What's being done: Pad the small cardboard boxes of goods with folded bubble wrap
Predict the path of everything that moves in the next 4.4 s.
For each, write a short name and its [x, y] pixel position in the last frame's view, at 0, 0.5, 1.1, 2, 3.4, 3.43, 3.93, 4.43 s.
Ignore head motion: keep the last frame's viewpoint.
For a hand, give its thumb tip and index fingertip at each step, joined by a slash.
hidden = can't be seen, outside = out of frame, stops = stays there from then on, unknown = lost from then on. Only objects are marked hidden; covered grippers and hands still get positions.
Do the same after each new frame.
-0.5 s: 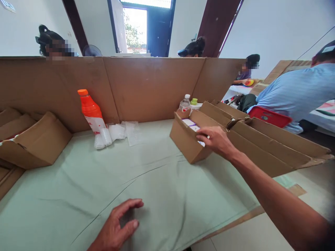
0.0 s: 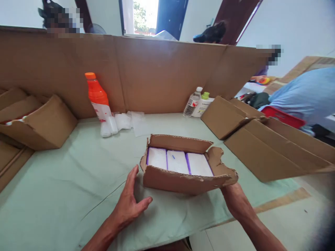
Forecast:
cardboard box of white and purple packs: [182, 167] [155, 154] [111, 153] [120, 141] [127, 136] stops
bubble wrap sheet: [139, 123] [139, 123] [139, 123] [139, 123] [139, 123] [139, 123] [152, 175] [154, 187]
left hand: [148, 194]/[138, 167] [128, 176]/[123, 162] [100, 167]/[93, 165] [108, 159]/[100, 152] outside outside/[139, 230] [129, 175]/[130, 174] [126, 188]/[135, 187]
right hand: [217, 170]/[208, 163] [178, 158]/[168, 153] [146, 132]/[144, 133] [146, 157]/[145, 145] [136, 189]/[132, 180] [139, 186]/[135, 178] [165, 165]/[166, 164] [165, 177]/[160, 177]

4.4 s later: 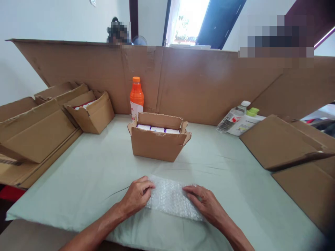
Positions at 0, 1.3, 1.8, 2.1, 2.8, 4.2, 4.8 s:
cardboard box of white and purple packs: [158, 139] [158, 139] [158, 139] [173, 143] [62, 148] [62, 139] [62, 139]
bubble wrap sheet: [172, 197] [158, 130] [159, 130] [170, 135] [56, 142] [55, 134] [55, 134]
left hand: [148, 188]/[155, 190] [155, 124]/[146, 129] [132, 142]/[128, 130] [150, 155]/[147, 139] [66, 185]/[42, 174] [127, 144]/[139, 136] [126, 137]/[123, 134]
right hand: [189, 192]/[182, 189] [164, 127]/[171, 134] [181, 151]/[183, 142] [186, 149]/[188, 144] [93, 159]/[95, 141] [114, 191]/[116, 179] [132, 137]/[129, 132]

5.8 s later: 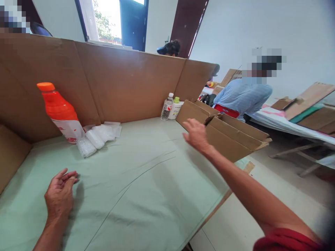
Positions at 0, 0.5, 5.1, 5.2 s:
cardboard box with white carton: [233, 138] [227, 142] [121, 172] [117, 173]
bubble wrap strip: [104, 134] [104, 134] [95, 133] [97, 131]
left hand: [76, 176]/[68, 169] [75, 177]/[71, 170] [95, 202]/[87, 188] unknown
right hand: [184, 133]/[182, 125] [216, 134]/[223, 136] [97, 139]/[101, 139] [106, 134]/[108, 135]

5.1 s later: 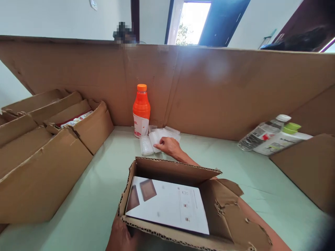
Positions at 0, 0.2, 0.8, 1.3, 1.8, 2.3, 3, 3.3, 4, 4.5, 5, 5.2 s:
cardboard box with white carton: [181, 206] [176, 204] [160, 197] [171, 173] [171, 166] stops
bubble wrap strip: [158, 139] [162, 139] [251, 221] [251, 221] [218, 198] outside outside outside outside outside outside outside
right hand: [157, 145]/[161, 146] [167, 144]/[170, 146] outside/[244, 233] [195, 207]/[193, 194] [238, 205]/[220, 191] outside outside outside outside outside outside outside

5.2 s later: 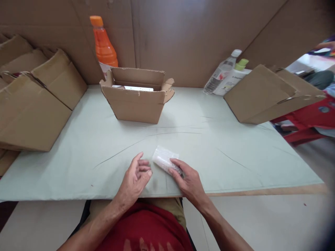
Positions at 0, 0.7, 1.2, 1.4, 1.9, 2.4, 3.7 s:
cardboard box with white carton: [137, 97] [137, 97] [140, 104] [136, 119] [128, 122] [129, 122] [102, 139]
bubble wrap strip: [166, 160] [170, 176] [203, 120] [196, 95] [163, 121] [163, 123] [133, 118]
left hand: [150, 171]/[145, 154] [142, 152]/[147, 133] [124, 108]/[132, 114] [120, 132]/[130, 138] [116, 143]/[128, 142] [95, 153]/[84, 136] [106, 180]/[83, 165]
right hand: [170, 169]/[167, 162] [171, 169]/[171, 172] [207, 119]/[216, 109] [202, 94]/[214, 89] [167, 119]/[178, 122] [193, 115]/[192, 117] [126, 132]/[127, 123]

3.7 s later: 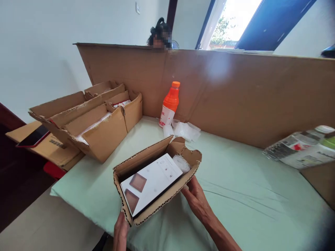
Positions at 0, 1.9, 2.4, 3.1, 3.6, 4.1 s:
cardboard box with white carton: [154, 180] [143, 121] [141, 115] stops
cardboard box with white carton: [322, 181] [322, 181] [322, 181] [322, 181] outside outside
left hand: [141, 232]/[124, 197] [131, 133]/[132, 131] [138, 142]/[135, 134] [138, 146]/[137, 139] [141, 149]/[141, 144] [141, 148]/[140, 143]
right hand: [179, 181]/[177, 168] [145, 142]/[151, 136] [142, 132]/[148, 131] [165, 172]/[164, 166] unknown

